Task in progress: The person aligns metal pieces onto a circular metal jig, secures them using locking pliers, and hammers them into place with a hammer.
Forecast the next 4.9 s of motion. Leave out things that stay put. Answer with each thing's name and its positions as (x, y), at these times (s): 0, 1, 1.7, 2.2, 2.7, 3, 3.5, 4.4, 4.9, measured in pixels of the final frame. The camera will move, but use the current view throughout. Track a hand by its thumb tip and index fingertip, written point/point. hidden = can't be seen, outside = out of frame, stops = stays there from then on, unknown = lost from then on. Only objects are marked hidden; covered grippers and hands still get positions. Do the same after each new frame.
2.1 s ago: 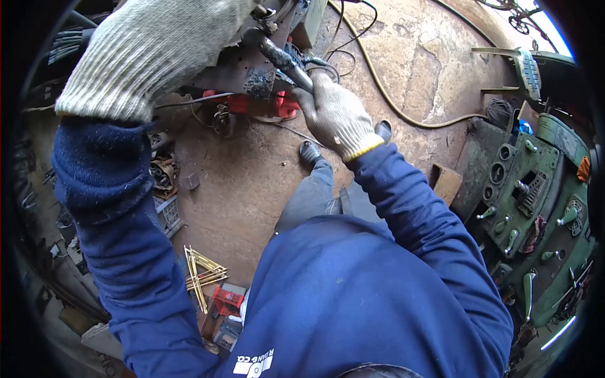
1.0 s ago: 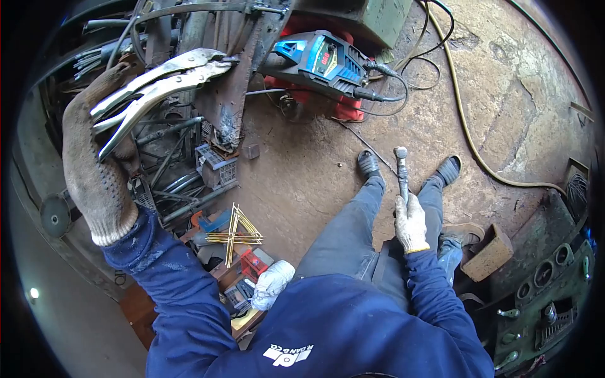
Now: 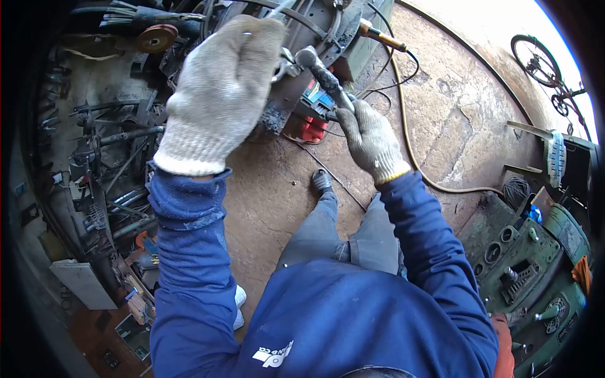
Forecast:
ball-peen hammer: (326, 79) (374, 195) (368, 200) (365, 202) (357, 198) (346, 184) (316, 124) (313, 117) (316, 94)
thin welding rod: (278, 10) hidden (271, 41) hidden hidden hidden hidden hidden hidden
left hand: (281, 38)/(274, 35) (262, 76)/(257, 68) (263, 79)/(257, 68) (245, 79)/(245, 64) (272, 78)/(273, 67) (230, 72)/(227, 58) (268, 72)/(221, 47) (268, 69)/(227, 46) (270, 70)/(228, 47)
right hand: (341, 117)/(349, 119) (367, 210)/(363, 216) (360, 214)/(358, 219) (355, 214)/(352, 220) (347, 214)/(344, 216) (335, 208)/(333, 205) (311, 165)/(312, 167) (301, 153)/(302, 149) (319, 128)/(326, 133)

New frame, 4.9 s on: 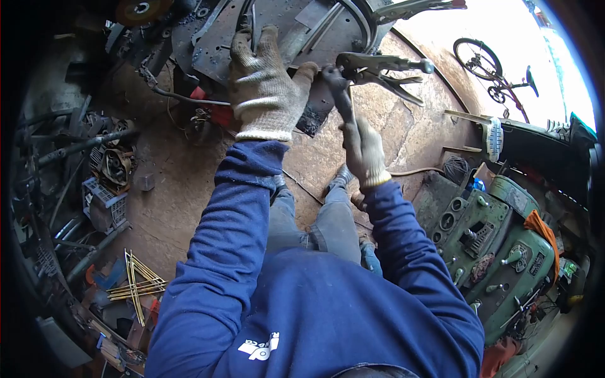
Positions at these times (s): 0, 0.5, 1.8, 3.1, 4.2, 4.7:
ball-peen hammer: (341, 97) (345, 111) (341, 182) (338, 189) (361, 102) (366, 102)
thin welding rod: hidden hidden (269, 30) hidden (331, 48) (328, 49)
left hand: (311, 66)/(268, 29) (311, 63)/(269, 26) (315, 72)/(302, 51) (292, 70)/(291, 54) (321, 74)/(319, 65) (311, 76)/(315, 70)
right hand: (347, 131)/(346, 135) (347, 134)/(347, 139) (336, 194)/(331, 202) (334, 202)/(327, 208) (366, 131)/(353, 131) (370, 125)/(362, 126)

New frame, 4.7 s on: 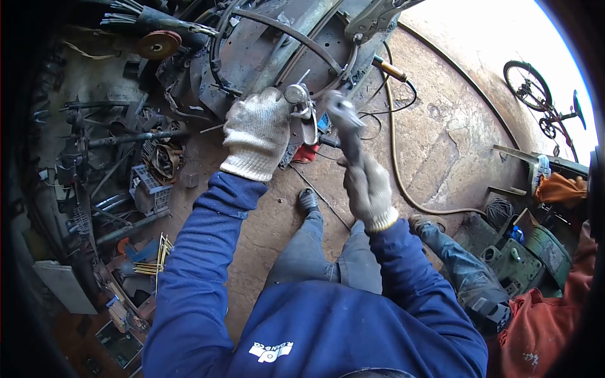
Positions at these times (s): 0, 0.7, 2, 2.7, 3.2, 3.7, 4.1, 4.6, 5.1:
ball-peen hammer: (348, 134) (344, 124) (360, 222) (361, 224) (378, 180) (380, 92) (380, 97) (411, 109) (421, 168)
thin welding rod: (302, 79) (300, 78) hidden (271, 71) (277, 79) (282, 88) (288, 86) (282, 91) (267, 93)
left hand: (285, 109)/(288, 103) (286, 108)/(287, 100) (265, 108)/(265, 96) (262, 112)/(262, 98) (266, 119)/(263, 112) (284, 116)/(285, 98) (280, 117)/(285, 95) (280, 116)/(283, 98) (269, 133)/(268, 116)
right hand: (347, 160)/(345, 160) (353, 154)/(351, 161) (355, 232)/(347, 240) (355, 235)/(349, 241) (379, 207)/(372, 207) (391, 125)/(383, 132) (397, 122)/(391, 127) (416, 138)/(407, 145) (421, 186)/(419, 199)

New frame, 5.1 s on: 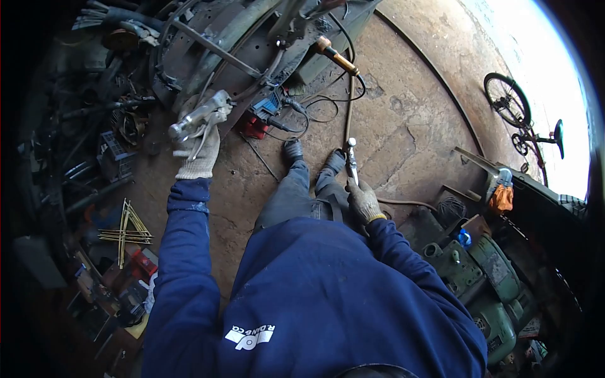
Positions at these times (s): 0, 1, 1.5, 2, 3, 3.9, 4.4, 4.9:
ball-peen hammer: (352, 162) (341, 170) (352, 171) (309, 206) (342, 196) (402, 82) (353, 40) (341, 9)
thin welding rod: (205, 88) (171, 118) (154, 135) (235, 204) (199, 192) (251, 199) (242, 195) (226, 168)
left hand: (204, 123)/(203, 110) (198, 126)/(199, 112) (172, 147)/(164, 135) (237, 211)/(237, 208) (198, 199)/(197, 189) (253, 208)/(251, 201) (247, 206)/(245, 200) (311, 231)/(304, 225)
right hand: (349, 179)/(347, 190) (338, 182)/(338, 193) (347, 183)/(346, 191) (305, 220)/(309, 226) (333, 211)/(334, 219) (394, 95)/(395, 103) (362, 53)/(368, 58) (353, 19)/(358, 21)

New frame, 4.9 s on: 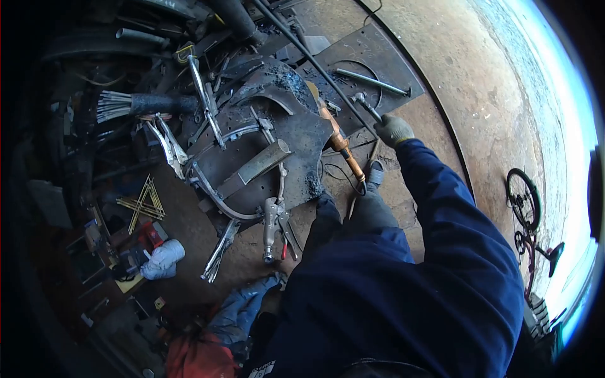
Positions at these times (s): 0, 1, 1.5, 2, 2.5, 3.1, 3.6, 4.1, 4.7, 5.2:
thin welding rod: (235, 241) (186, 214) (171, 178) (188, 178) (184, 179) (194, 176) (193, 176) (191, 179) stops
narrow flat steel crossbar: (217, 200) (217, 200) (240, 222) (231, 211) (223, 198) (230, 193) (231, 186) (229, 188) (228, 197) (228, 196)
left hand: (283, 293)/(281, 285) (170, 215)/(173, 204) (216, 216)/(228, 219) (229, 217)/(239, 218) (228, 217)/(238, 219) (234, 218)/(243, 216) (235, 221)/(243, 217) (235, 221)/(244, 218) stops
right hand: (376, 125)/(383, 125) (390, 202)/(396, 201) (275, 246)/(280, 233) (266, 227)/(270, 213) (311, 244)/(320, 234) (267, 232)/(272, 220) (258, 232)/(259, 227) (256, 228)/(268, 220) (327, 239)/(339, 235) (312, 232)/(322, 226)

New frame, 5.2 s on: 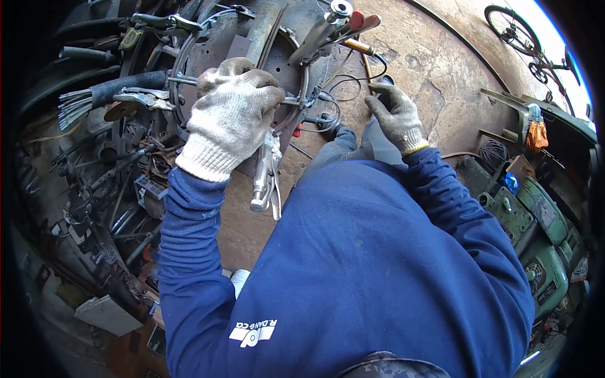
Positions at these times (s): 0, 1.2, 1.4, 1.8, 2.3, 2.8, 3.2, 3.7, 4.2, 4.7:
ball-peen hammer: hidden hidden outside outside outside (373, 138) (317, 147) (312, 139) (312, 147) (322, 162)
narrow flat steel crossbar: (238, 90) (242, 87) (242, 80) (236, 84) (235, 94) (287, 105) stops
right hand: (366, 101)/(371, 90) (306, 117)/(317, 65) (362, 57)/(373, 35) outside outside (382, 144)/(381, 135) (322, 154)/(322, 141) (320, 155)/(322, 140) (320, 165)/(322, 149) (326, 170)/(329, 156)

